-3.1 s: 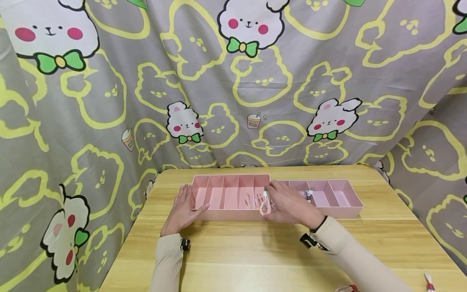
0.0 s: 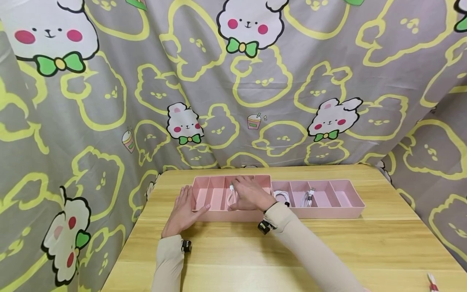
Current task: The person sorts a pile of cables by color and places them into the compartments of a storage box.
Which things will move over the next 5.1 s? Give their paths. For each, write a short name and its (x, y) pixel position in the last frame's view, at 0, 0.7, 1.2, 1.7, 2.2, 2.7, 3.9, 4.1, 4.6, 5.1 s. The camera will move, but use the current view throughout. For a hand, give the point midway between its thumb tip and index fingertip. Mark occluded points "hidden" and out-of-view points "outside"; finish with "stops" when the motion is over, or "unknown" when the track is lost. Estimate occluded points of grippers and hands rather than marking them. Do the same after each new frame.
right hand: (230, 198) (229, 198) (229, 199) (229, 198) (229, 200) (228, 197) (244, 192) (249, 192) (262, 190) (285, 190)

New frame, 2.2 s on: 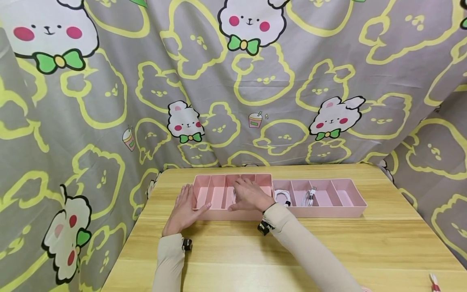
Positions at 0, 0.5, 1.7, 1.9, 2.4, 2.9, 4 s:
right hand: (230, 199) (229, 196) (245, 191) (250, 191) (263, 190) (286, 190) (354, 205)

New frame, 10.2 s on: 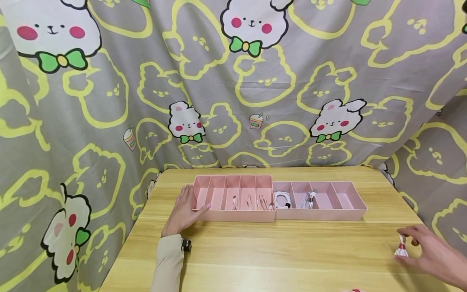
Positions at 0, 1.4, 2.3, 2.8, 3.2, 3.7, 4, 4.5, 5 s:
white cable with red tie: (402, 247) (382, 214) (363, 201) (353, 196) (347, 195) (341, 195) (338, 195) (336, 195) (335, 196)
right hand: (400, 247) (379, 216) (361, 203) (350, 197) (344, 196) (339, 196) (336, 196) (334, 197) (332, 198)

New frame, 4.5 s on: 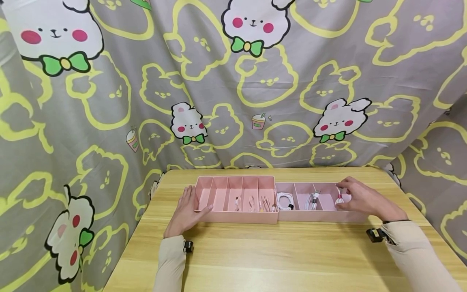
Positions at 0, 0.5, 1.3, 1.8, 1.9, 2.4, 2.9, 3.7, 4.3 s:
white cable with red tie: (340, 196) (338, 197) (337, 198) (336, 198) (336, 198) (331, 206) stops
right hand: (338, 198) (336, 200) (335, 200) (334, 200) (334, 200) (334, 201) (336, 199) (346, 211) (351, 228)

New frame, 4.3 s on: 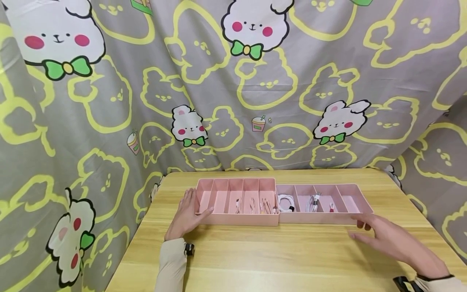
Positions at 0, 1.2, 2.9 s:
right hand: (352, 230) (351, 273) unknown

